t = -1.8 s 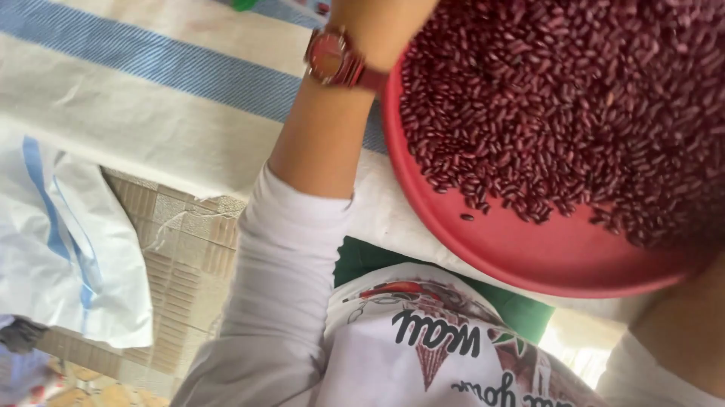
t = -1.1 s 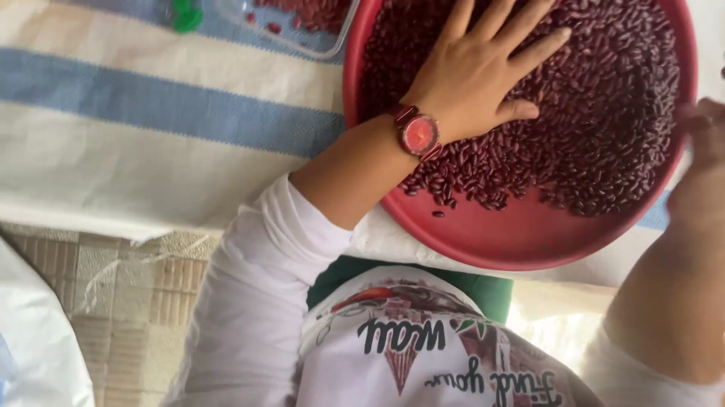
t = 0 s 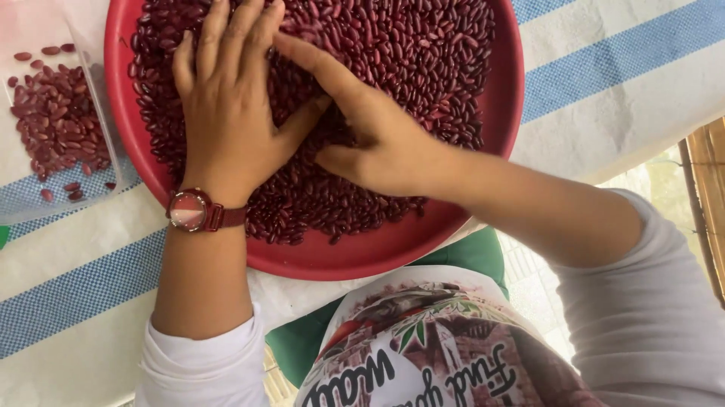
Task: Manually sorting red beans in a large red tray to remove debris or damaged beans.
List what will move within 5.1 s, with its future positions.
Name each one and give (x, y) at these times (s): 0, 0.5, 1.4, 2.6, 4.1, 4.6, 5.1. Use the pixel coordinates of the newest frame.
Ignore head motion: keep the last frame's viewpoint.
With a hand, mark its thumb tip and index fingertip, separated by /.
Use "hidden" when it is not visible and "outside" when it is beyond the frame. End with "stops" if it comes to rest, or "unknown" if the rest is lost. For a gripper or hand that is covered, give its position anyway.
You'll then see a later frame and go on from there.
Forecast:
left hand: (326, 90)/(278, 2) (323, 91)/(286, 14) (318, 92)/(263, 17) (349, 83)/(300, 12) (345, 108)/outside (289, 66)/outside (270, 81)/(272, 17)
right hand: (327, 146)/(291, 15) (494, 74)/(467, 74) (429, 105)/(438, 105) outside (308, 43)/outside (279, 110)/(277, 6) (288, 171)/(268, 75)

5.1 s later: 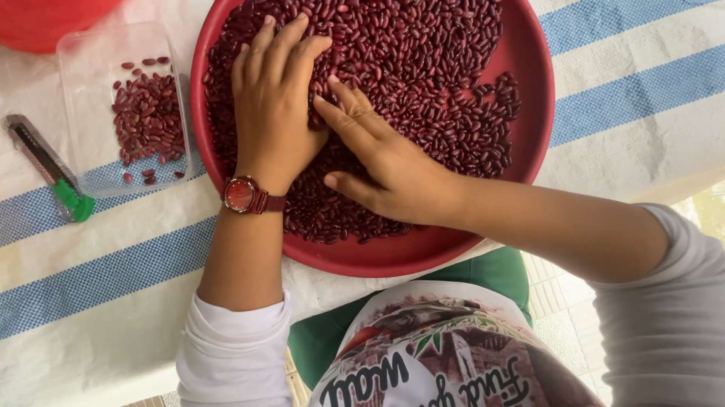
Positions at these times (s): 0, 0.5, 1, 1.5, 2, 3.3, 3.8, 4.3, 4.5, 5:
left hand: (317, 98)/(326, 45) (319, 87)/(324, 45) (332, 74)/(324, 43) (315, 63)/(320, 47) (309, 64)/(325, 62) (304, 72)/(327, 72) (304, 71)/(328, 72) (305, 78)/(328, 74) (302, 71)/(327, 63) (303, 74)/(324, 68)
right hand: (326, 175)/(319, 92) (459, 1)/(489, 27) (397, 88)/(381, 46) (335, 166)/(323, 104) (336, 182)/(314, 134) unknown

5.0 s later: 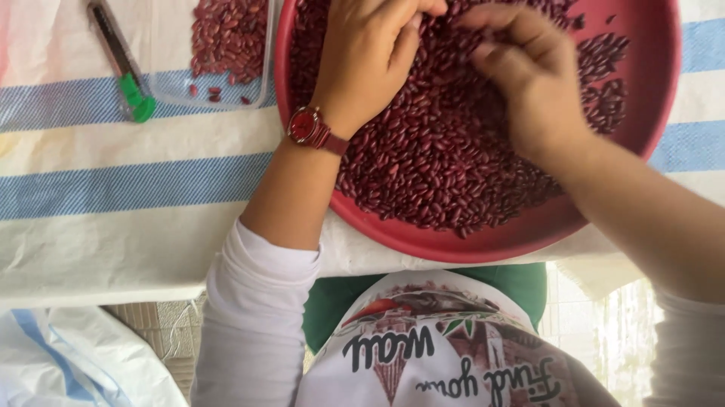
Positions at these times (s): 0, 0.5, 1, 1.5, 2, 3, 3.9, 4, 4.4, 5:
pile of red beans: (453, 90) (448, 87) (448, 83) (441, 87) (447, 87) (438, 72) (443, 87) (443, 87) (469, 78) (438, 82)
right hand: (485, 53)/(474, 24) (444, 99)/(438, 63) (441, 117)/(446, 92) (435, 121)/(458, 107) (382, 173)/(377, 168) (351, 187)/(361, 183) unknown

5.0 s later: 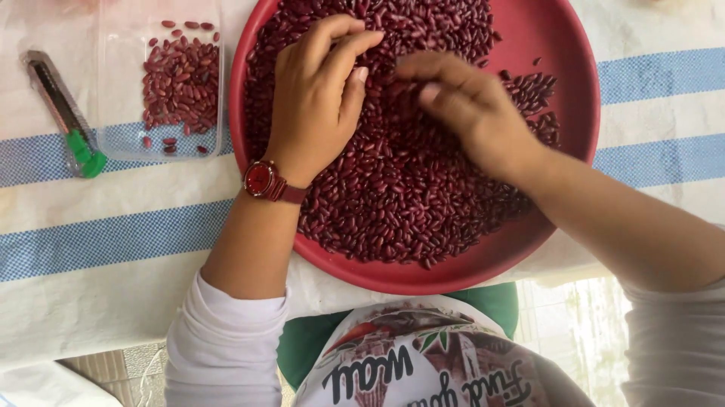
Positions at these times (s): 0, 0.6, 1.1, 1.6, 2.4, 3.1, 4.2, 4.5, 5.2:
left hand: (356, 71)/(377, 38) (374, 66)/(387, 52) (390, 82)/(386, 64) (390, 84)/(386, 65) (387, 82)/(387, 64) (386, 81)/(386, 62) (381, 80)/(379, 67) stops
right hand: (433, 82)/(401, 66) (396, 189)/(380, 152) (399, 204)/(406, 189) (460, 96)/(467, 71) (497, 56)/(446, 39) unknown

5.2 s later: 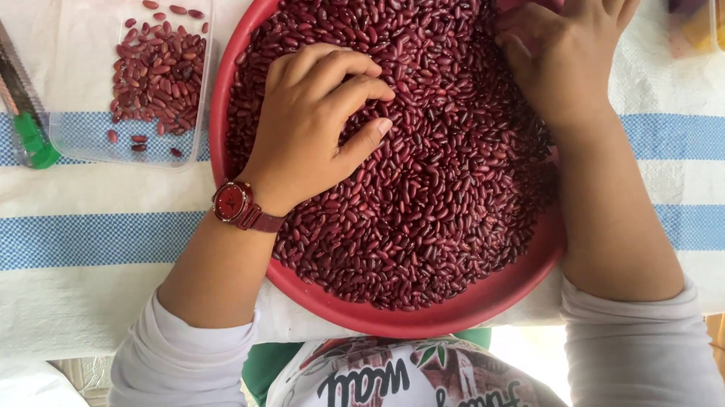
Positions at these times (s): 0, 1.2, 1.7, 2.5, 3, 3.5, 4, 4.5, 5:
pile of red beans: (394, 147) (390, 156) (379, 170) (396, 156) (398, 150) (398, 151) (397, 153) (341, 171) (341, 171)
left hand: (387, 117)/(386, 98) (385, 121)/(380, 107) (354, 99)/(378, 93) (388, 125)/(381, 108) (370, 117)/(379, 109) (370, 117)/(376, 111) (370, 116)/(376, 113) (369, 114)/(368, 112) (364, 111)/(369, 112)
right hand: (505, 32)/(502, 21) outside/(417, 5) (456, 65)/(426, 54) (435, 194)/(444, 193) (498, 113)/(497, 113) unknown

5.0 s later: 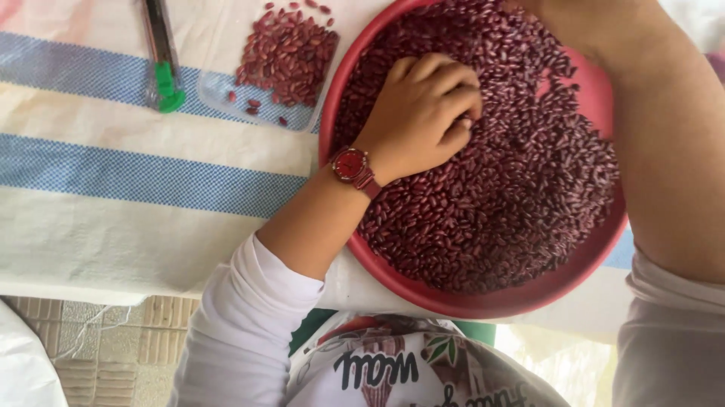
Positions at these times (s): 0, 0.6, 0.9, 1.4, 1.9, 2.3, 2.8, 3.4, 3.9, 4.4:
pile of red beans: (476, 147) (503, 138) (519, 132) (512, 142) (505, 147) (519, 142) (507, 155) (503, 158) (516, 163) (516, 163)
single red bean: hidden hidden hidden hidden hidden hidden hidden (484, 165) (535, 162) (528, 161)
left hand: (465, 118)/(470, 119) (470, 119)/(478, 116) (473, 119)/(480, 116) (477, 118)/(484, 115) (474, 118)/(483, 115) (482, 115)/(486, 114) (476, 116)/(479, 116) (472, 119)/(479, 117) (491, 120)/(493, 116) (538, 160)/(532, 157)
right hand: (497, 0)/(528, 5) (519, 80)/(516, 77) (513, 159)/(510, 152) (478, 222)/(486, 179) (553, 166)/(555, 140) (585, 149)/(586, 142) (491, 161)/(492, 154) (485, 160)/(492, 159) (533, 159)/(540, 168) (514, 161)/(514, 162)

